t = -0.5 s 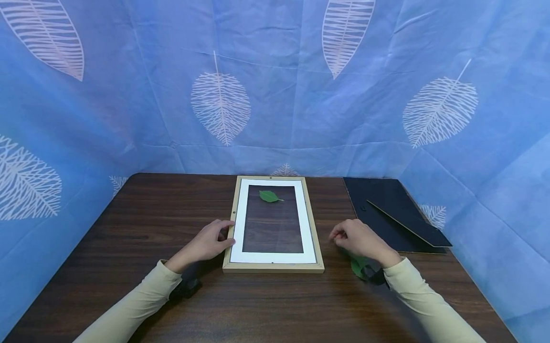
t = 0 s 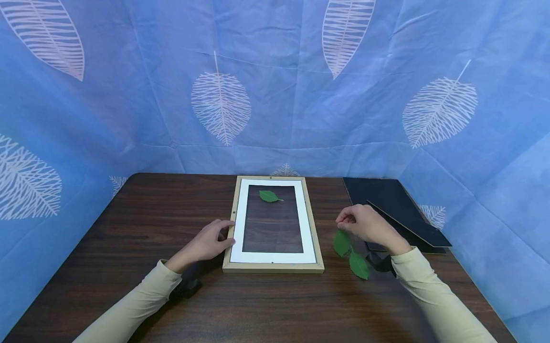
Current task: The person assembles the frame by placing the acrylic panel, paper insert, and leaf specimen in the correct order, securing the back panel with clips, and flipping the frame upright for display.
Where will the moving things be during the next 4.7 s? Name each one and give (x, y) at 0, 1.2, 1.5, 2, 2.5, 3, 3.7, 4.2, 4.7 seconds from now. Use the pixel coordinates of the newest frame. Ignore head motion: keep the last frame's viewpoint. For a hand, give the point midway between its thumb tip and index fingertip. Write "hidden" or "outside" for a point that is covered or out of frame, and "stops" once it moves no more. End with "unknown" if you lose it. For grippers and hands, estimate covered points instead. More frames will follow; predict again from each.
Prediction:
green leaf: (342, 244) (293, 203) (284, 203) (275, 213) (269, 214) stops
right hand: (344, 225) (316, 201) (306, 202) (293, 212) (290, 219) (293, 216) (329, 222) (355, 235) (356, 245)

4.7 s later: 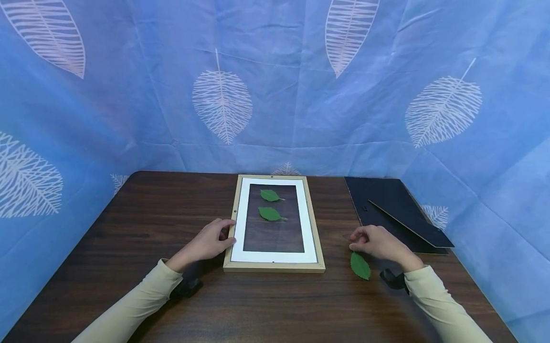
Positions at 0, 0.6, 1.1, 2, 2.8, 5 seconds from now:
green leaf: (360, 265) (363, 266) (345, 247) (284, 223) (271, 234) (270, 234)
right hand: (357, 245) (359, 247) (347, 227) (305, 219) (294, 238) (423, 232)

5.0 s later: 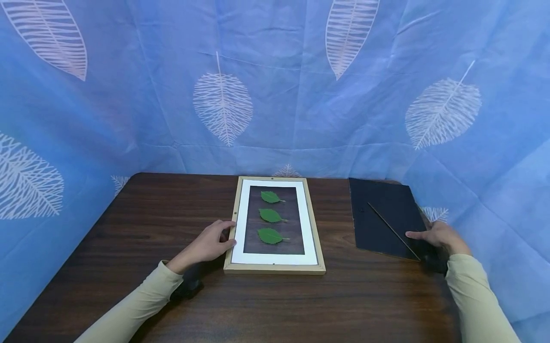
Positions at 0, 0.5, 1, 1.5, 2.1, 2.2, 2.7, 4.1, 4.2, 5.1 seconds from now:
black back panel with stand: (389, 217) (385, 213) (370, 198) (318, 190) (280, 194) (279, 198) (274, 208) (274, 219) stops
left hand: (242, 233) (242, 232) (248, 218) (259, 216) (252, 212) (250, 214) (248, 224) (251, 238) stops
right hand: (424, 233) (425, 217) (411, 203) (362, 195) (323, 200) (320, 203) (317, 222) (313, 233) stops

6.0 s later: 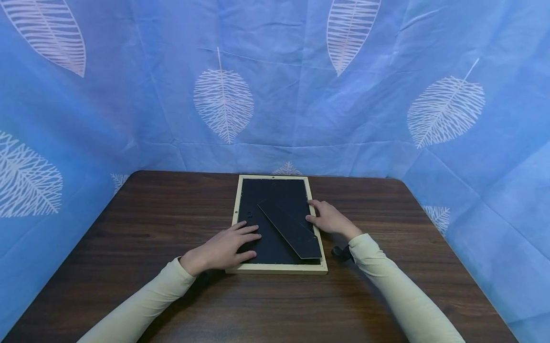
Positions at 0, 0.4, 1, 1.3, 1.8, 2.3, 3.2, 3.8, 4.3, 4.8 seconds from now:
right hand: (313, 209) (312, 209) (318, 215) (318, 216) (316, 217) (318, 218) (287, 267) (288, 267) (289, 266) (305, 247)

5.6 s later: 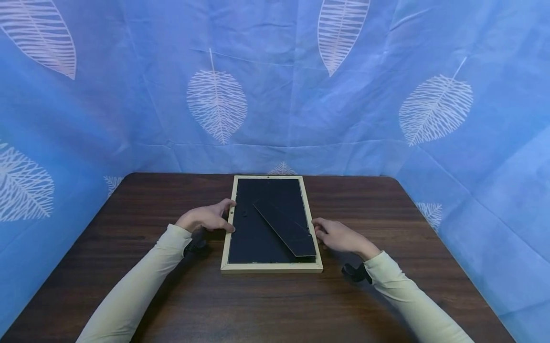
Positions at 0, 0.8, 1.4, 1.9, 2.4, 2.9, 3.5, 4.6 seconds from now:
black back panel with stand: (270, 218) (270, 213) (276, 206) (277, 204) (277, 194) (279, 177) stops
light wooden picture frame: (270, 221) (270, 215) (276, 208) (277, 206) (277, 194) (279, 175) (281, 170) (283, 172)
left hand: (242, 215) (241, 207) (243, 199) (244, 198) (241, 189) (240, 176) stops
right hand: (320, 226) (318, 219) (321, 203) (320, 201) (325, 198) (330, 180) (331, 181) (315, 223)

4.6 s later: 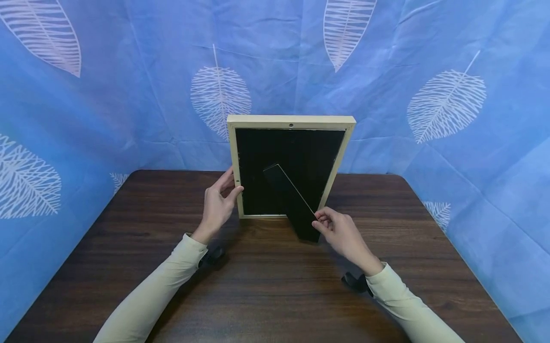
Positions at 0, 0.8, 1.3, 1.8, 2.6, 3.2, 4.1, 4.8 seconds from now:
black back panel with stand: (287, 175) (289, 185) (288, 190) (290, 193) (290, 195) (289, 194) (292, 210) (304, 231)
light wooden picture frame: (287, 171) (289, 178) (289, 184) (291, 186) (291, 188) (290, 187) (298, 191) (289, 209)
left hand: (245, 175) (244, 185) (245, 189) (245, 192) (241, 186) (235, 169) (280, 216) (296, 162)
right hand: (320, 222) (320, 237) (319, 246) (318, 254) (328, 236) (369, 163) (359, 147) (361, 156)

